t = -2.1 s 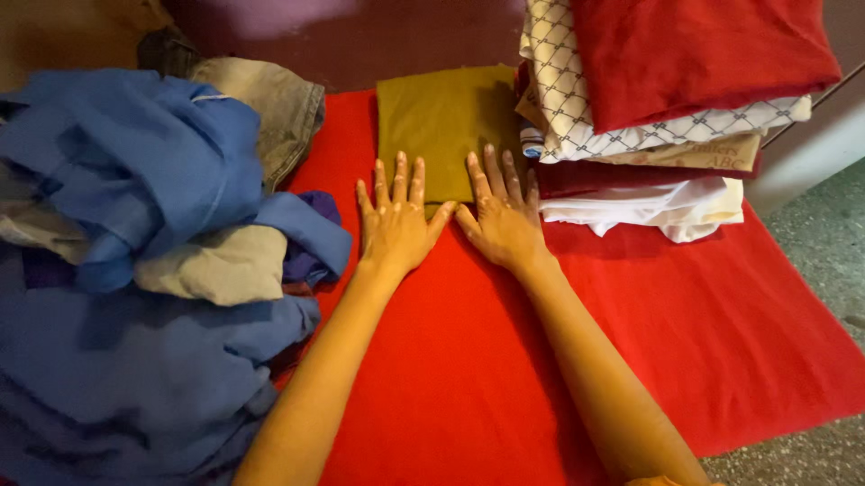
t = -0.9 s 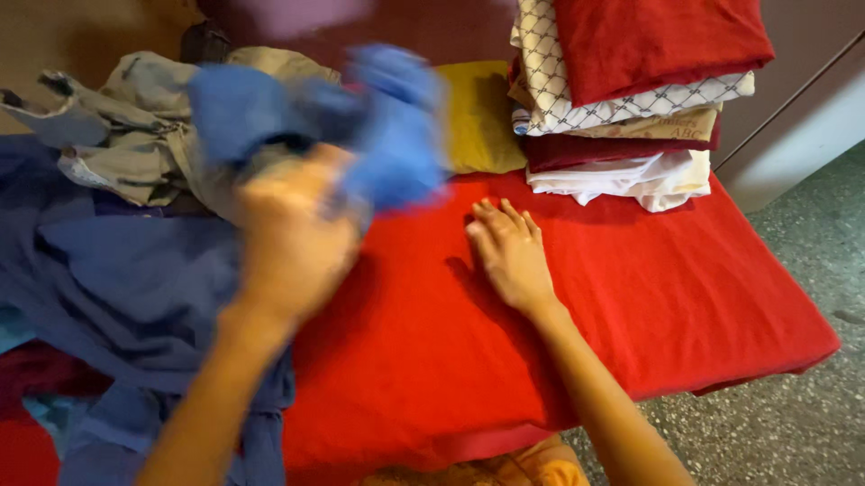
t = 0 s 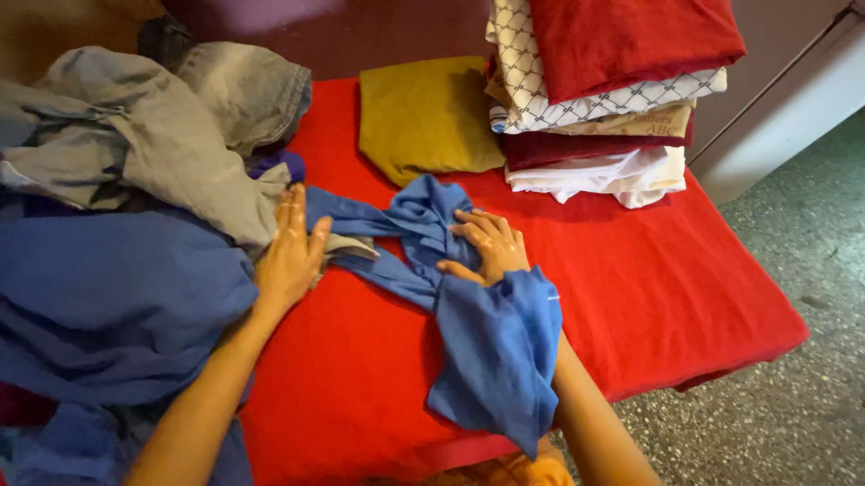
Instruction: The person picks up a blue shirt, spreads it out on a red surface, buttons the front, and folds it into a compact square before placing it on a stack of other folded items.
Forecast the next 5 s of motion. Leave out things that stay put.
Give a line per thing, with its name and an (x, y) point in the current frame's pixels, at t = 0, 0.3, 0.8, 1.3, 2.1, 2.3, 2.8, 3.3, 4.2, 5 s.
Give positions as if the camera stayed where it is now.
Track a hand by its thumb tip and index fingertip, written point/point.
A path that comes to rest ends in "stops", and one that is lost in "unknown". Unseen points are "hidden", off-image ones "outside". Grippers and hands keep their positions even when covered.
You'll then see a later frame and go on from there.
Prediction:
blue button-up shirt: (480, 311) (499, 291) (512, 153) (464, 275) (441, 260) (437, 257) (454, 252) (585, 210) (474, 239) (472, 242)
grey-beige garment: (149, 142) (168, 142) (144, 144) (142, 140) (142, 140) (142, 140) (171, 152) (192, 152) (88, 143) (88, 143)
left hand: (327, 224)/(298, 188) (334, 215)/(323, 200) (263, 152)/(267, 136) (389, 285)/(340, 217) (366, 224)/(367, 219) (398, 235)/(393, 222) (454, 294)/(454, 266) (360, 254)/(349, 223) (189, 208)/(148, 166) (354, 241)/(325, 205)
right hand: (446, 268)/(455, 228) (474, 232)/(481, 215) (615, 160)/(615, 130) (445, 298)/(481, 216) (428, 258)/(437, 202) (430, 257)/(440, 204) (433, 279)/(435, 227) (615, 208)/(609, 195) (440, 258)/(448, 212) (438, 262)/(444, 218)

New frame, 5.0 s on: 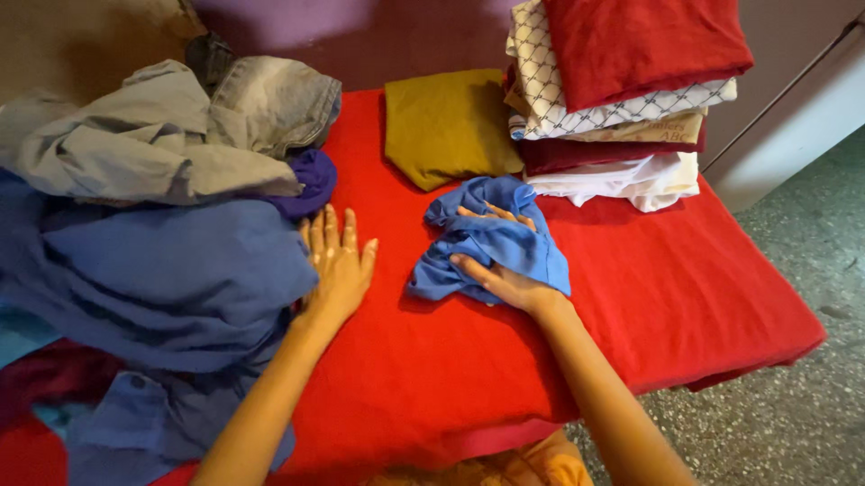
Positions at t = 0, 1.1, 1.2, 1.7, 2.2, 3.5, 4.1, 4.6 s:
blue button-up shirt: (489, 243) (478, 236) (476, 236) (483, 231) (465, 248) (457, 257) (457, 254) (464, 253)
left hand: (373, 243)/(346, 209) (597, 421)/(642, 399) (591, 417)/(633, 384) (491, 285)/(472, 217) (403, 241)/(360, 205) (357, 232)/(323, 205) (409, 254)/(396, 212) (369, 235)/(344, 204)
right hand: (457, 261)/(461, 220) (398, 208)/(415, 207) (398, 204)/(416, 205) (413, 229)/(427, 213) (464, 209)/(463, 203) (417, 236)/(434, 188) (406, 267)/(404, 197) (417, 293)/(415, 232)

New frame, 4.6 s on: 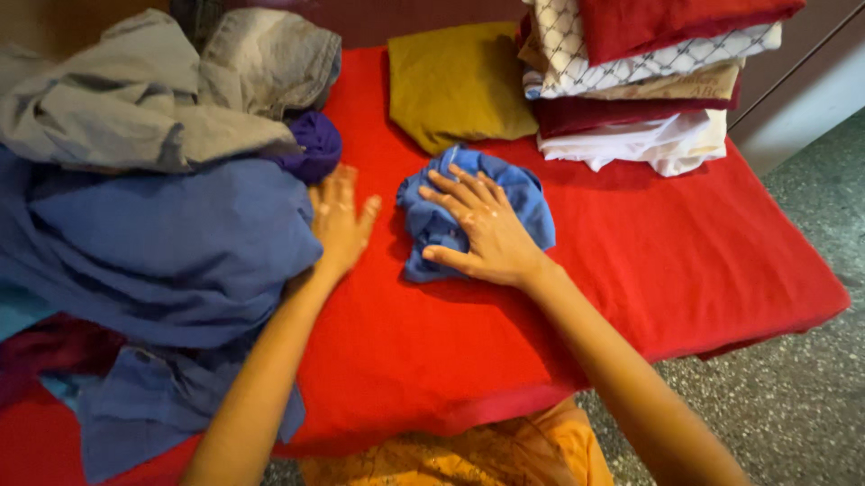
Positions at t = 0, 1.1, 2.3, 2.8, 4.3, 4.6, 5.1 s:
blue button-up shirt: (476, 213) (444, 235) (448, 249) (535, 195) (440, 165) (411, 141) (534, 191)
left hand: (375, 197)/(349, 164) (394, 217)/(385, 190) (476, 339)/(484, 317) (469, 283)/(451, 257) (428, 59)/(447, 63) outside (348, 51)/outside
right hand: (427, 255)/(424, 191) (439, 232)/(447, 177) (466, 244)/(487, 233) (670, 27)/(640, 56) (488, 176)/(482, 128) (582, 103)/(586, 74) outside

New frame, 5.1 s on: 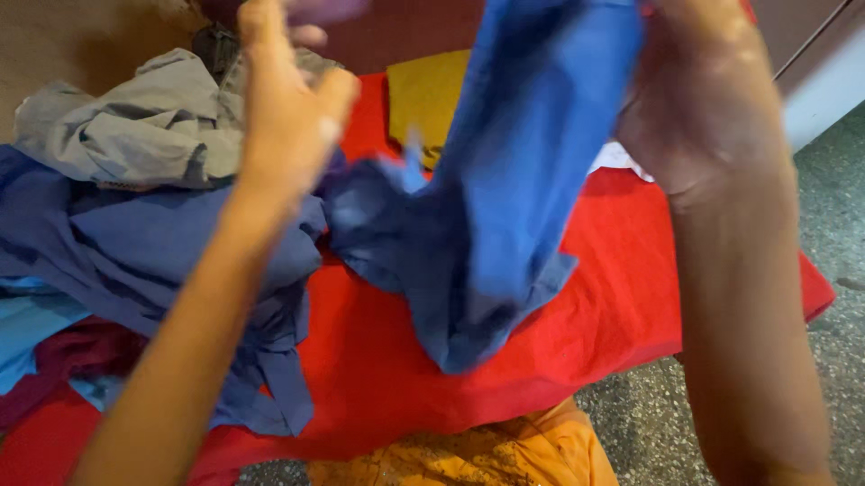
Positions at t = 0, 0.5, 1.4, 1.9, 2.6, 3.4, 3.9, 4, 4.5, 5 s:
blue button-up shirt: (500, 189) (440, 230) (362, 207) (412, 214) (428, 206) (483, 199) (460, 212) (463, 215) (464, 194) (439, 223)
left hand: (337, 75)/outside (388, 172)/(413, 176) (142, 28)/(187, 21) (336, 106)/(327, 93) (260, 93)/(214, 101) outside (397, 293)/(352, 291) (408, 324)/(366, 297) (337, 230)/(352, 229) (413, 336)/(392, 325)
right hand: outside (503, 126)/(483, 105) (440, 217)/(424, 195) (484, 241)/(473, 154) (532, 148)/(525, 148) unknown

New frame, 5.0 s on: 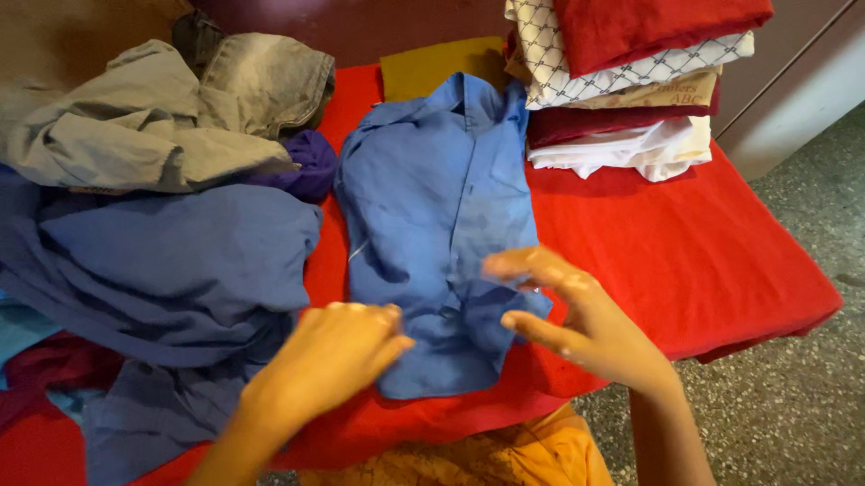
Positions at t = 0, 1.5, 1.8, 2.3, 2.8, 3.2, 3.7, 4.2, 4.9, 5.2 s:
blue button-up shirt: (435, 229) (451, 211) (443, 231) (457, 236) (450, 239) (447, 241) (453, 244) stops
left hand: (410, 348)/(387, 336) (306, 233)/(323, 201) (289, 235)/(315, 211) (421, 281)/(427, 271) (431, 245)/(421, 242) (451, 248)/(442, 249) (483, 272)/(479, 274) (470, 260)/(474, 258) (464, 254)/(467, 255) (459, 251)/(467, 248)
right hand: (507, 319)/(499, 287) (599, 304)/(576, 303) (507, 373)/(495, 352) (495, 284)/(516, 281) (501, 257)/(505, 261) (498, 249)/(495, 227) (496, 274)/(485, 247) (483, 269)/(488, 252) (476, 263)/(480, 261) (481, 253)/(482, 254)

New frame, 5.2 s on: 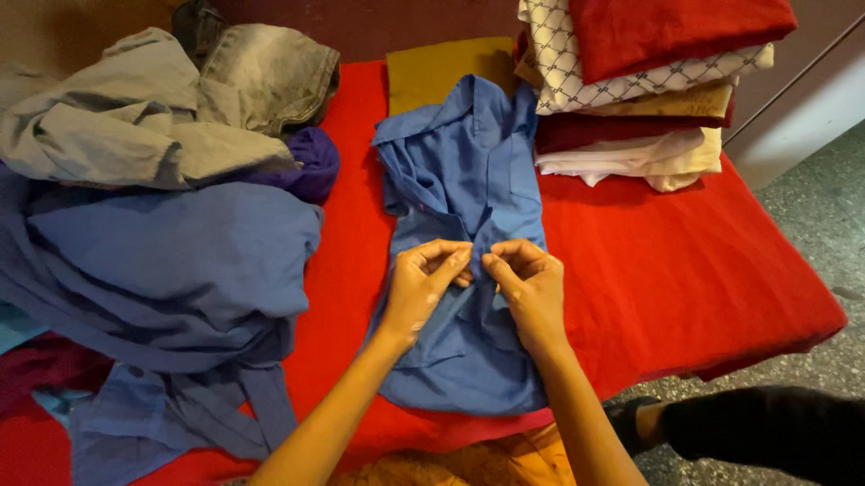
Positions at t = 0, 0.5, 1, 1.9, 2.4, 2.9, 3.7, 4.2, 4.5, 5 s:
left hand: (464, 255)/(473, 252) (468, 256)/(471, 245) (467, 258)/(472, 253) (469, 263)/(472, 233) (466, 262)/(460, 220) (463, 261)/(452, 214) (460, 254)/(442, 205) (465, 265)/(451, 213) (465, 275)/(455, 217) (409, 375)/(406, 359)
right hand: (486, 258)/(488, 258) (482, 257)/(485, 256) (483, 263)/(484, 262) (490, 261)/(491, 258) (487, 264)/(486, 262) (478, 266)/(484, 263) (474, 269)/(475, 262) (485, 270)/(484, 267) (481, 275)/(490, 268) (492, 349)/(491, 326)

